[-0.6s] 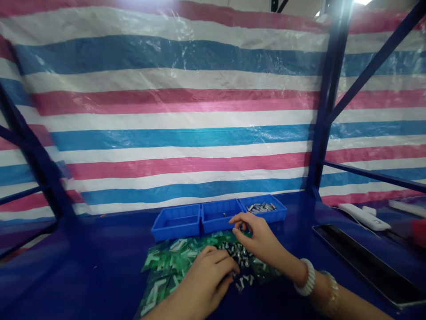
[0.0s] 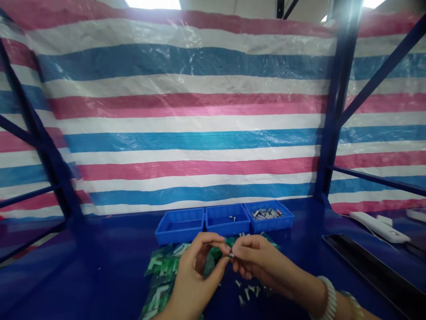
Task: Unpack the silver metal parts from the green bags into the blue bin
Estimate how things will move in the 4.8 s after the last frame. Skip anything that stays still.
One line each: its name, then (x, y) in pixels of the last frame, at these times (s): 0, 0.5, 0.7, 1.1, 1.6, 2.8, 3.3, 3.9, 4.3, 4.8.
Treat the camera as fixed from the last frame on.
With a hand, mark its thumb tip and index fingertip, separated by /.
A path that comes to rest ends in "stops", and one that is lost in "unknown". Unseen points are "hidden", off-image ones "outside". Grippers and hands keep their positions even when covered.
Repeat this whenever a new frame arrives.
small silver screw: hidden hidden hidden hidden (224, 261) (229, 255) (233, 253) (239, 213) hidden hidden
left hand: (226, 256)/(225, 245) (230, 248)/(228, 254) (232, 251)/(227, 251) (230, 252)/(226, 245) (228, 269)/(237, 265) (222, 258)/(229, 245) (227, 255)/(222, 246) (219, 242)/(219, 243) (225, 250)/(225, 246) (226, 252)/(228, 250)
right hand: (231, 249)/(233, 263) (230, 264)/(232, 255) (230, 262)/(229, 255) (234, 246)/(225, 244) (244, 223)/(240, 224) (230, 257)/(233, 260) (232, 261)/(233, 250) (240, 206)/(238, 218) (246, 232)/(245, 236) (246, 260)/(242, 265)

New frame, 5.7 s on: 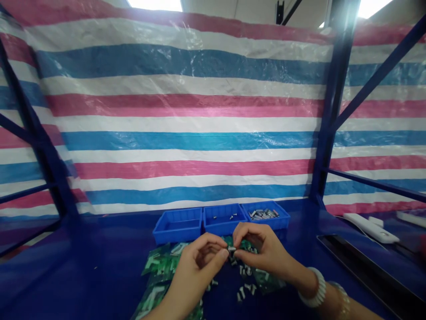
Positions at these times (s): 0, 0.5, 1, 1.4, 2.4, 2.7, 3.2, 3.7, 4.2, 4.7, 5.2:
small silver screw: (232, 250) (228, 252) (227, 256) (231, 254) (234, 222) (234, 217) hidden hidden hidden hidden hidden
small silver screw: hidden hidden hidden hidden hidden hidden hidden hidden (215, 283) (227, 244) (225, 245)
left hand: (229, 250)/(228, 249) (227, 253)/(224, 244) (221, 257)/(226, 252) (222, 254)/(226, 252) (225, 253)/(230, 252) (222, 251)/(226, 250) (221, 249)/(226, 251) (221, 253)/(227, 255) (214, 244)/(218, 246) (226, 248)/(224, 242) (227, 250)/(222, 242)
right hand: (234, 255)/(236, 250) (232, 241)/(232, 252) (228, 264)/(229, 257) (230, 263)/(234, 250) (235, 224)/(232, 218) (239, 219)/(237, 218) (241, 260)/(241, 259) (240, 256)/(239, 258) (220, 288)/(221, 280) (227, 249)/(228, 244) (232, 247)/(224, 241)

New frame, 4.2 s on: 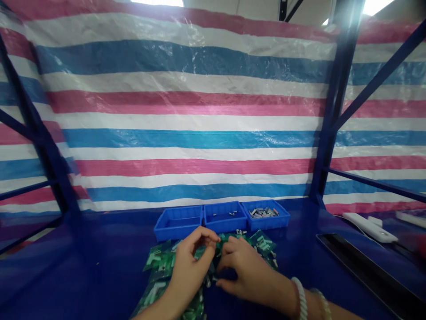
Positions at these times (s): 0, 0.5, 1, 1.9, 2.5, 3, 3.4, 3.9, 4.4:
small silver screw: (215, 279) (227, 242) (225, 242) (228, 246) hidden hidden hidden hidden hidden
small silver screw: hidden hidden hidden hidden hidden (207, 285) (209, 280) (222, 240) (225, 242)
left hand: (214, 241)/(218, 243) (226, 245)/(224, 240) (227, 248)/(222, 239) (226, 245)/(218, 231) (207, 224)/(201, 214) (202, 226)/(198, 217) (206, 229)/(201, 219) (221, 234)/(224, 240) (226, 246)/(222, 237)
right hand: (219, 284)/(220, 277) (227, 247)/(228, 242) (232, 245)/(225, 238) (229, 248)/(227, 246) (233, 208)/(231, 199) (212, 285)/(218, 290) (212, 280)/(216, 284) (227, 244)/(224, 243) (231, 231)/(231, 239)

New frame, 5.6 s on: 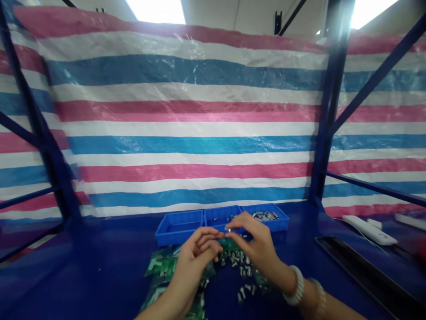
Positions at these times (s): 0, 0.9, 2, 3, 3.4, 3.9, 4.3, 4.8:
small silver screw: hidden (202, 302) (222, 242) hidden hidden hidden hidden hidden
small silver screw: hidden hidden hidden hidden (206, 297) (210, 293) (223, 242) (220, 242)
left hand: (222, 245)/(218, 235) (200, 245)/(196, 228) (222, 246)/(217, 236) (204, 229)/(201, 223) (195, 223)/(193, 220) (200, 228)/(200, 226) (222, 237)/(221, 242) (225, 245)/(217, 234)
right hand: (227, 231)/(226, 230) (206, 305)/(208, 306) (224, 238)/(228, 248) (235, 206)/(235, 199) (212, 300)/(208, 297) (213, 295)/(210, 293) (226, 245)/(221, 239) (230, 230)/(224, 229)

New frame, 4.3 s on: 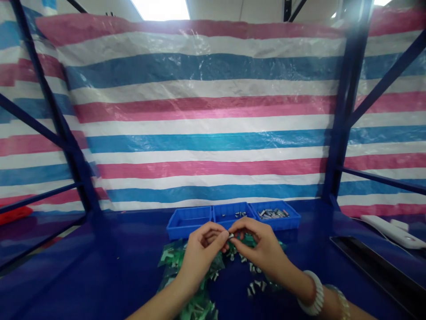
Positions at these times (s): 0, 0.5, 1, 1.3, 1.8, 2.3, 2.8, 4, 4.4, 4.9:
small silver screw: hidden hidden hidden hidden hidden hidden (219, 304) (231, 236) stops
left hand: (230, 231)/(229, 236) (232, 239)/(224, 228) (229, 236)/(226, 237) (228, 233)/(223, 238) (218, 221)/(214, 215) (217, 225)/(214, 218) (219, 227)/(216, 221) (229, 232)/(226, 239) (232, 242)/(224, 230) (229, 237)/(223, 230)
right hand: (234, 239)/(229, 233) (238, 224)/(231, 224) (236, 234)/(230, 224) (232, 238)/(230, 235) (237, 233)/(234, 234) outside/(218, 312) outside/(220, 302) (235, 238)/(232, 235) (236, 226)/(233, 242) (233, 240)/(231, 238)

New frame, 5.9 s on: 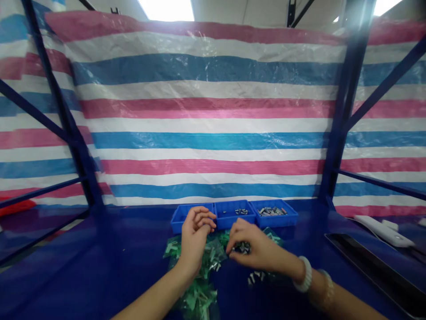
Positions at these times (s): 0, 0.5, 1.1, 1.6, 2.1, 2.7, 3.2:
small silver screw: hidden (217, 283) (234, 227) (233, 227) (232, 224) hidden hidden
left hand: (212, 226)/(208, 213) (211, 228)/(209, 215) (234, 226)/(232, 231) (236, 229)/(229, 230) (235, 228)/(230, 226) (226, 220)/(220, 216) (222, 220)/(218, 216)
right hand: (232, 252)/(228, 251) (219, 291)/(217, 286) (237, 230)/(234, 224) (239, 229)/(233, 215) (237, 223)/(234, 222) (240, 206)/(238, 201) (232, 251)/(235, 251)

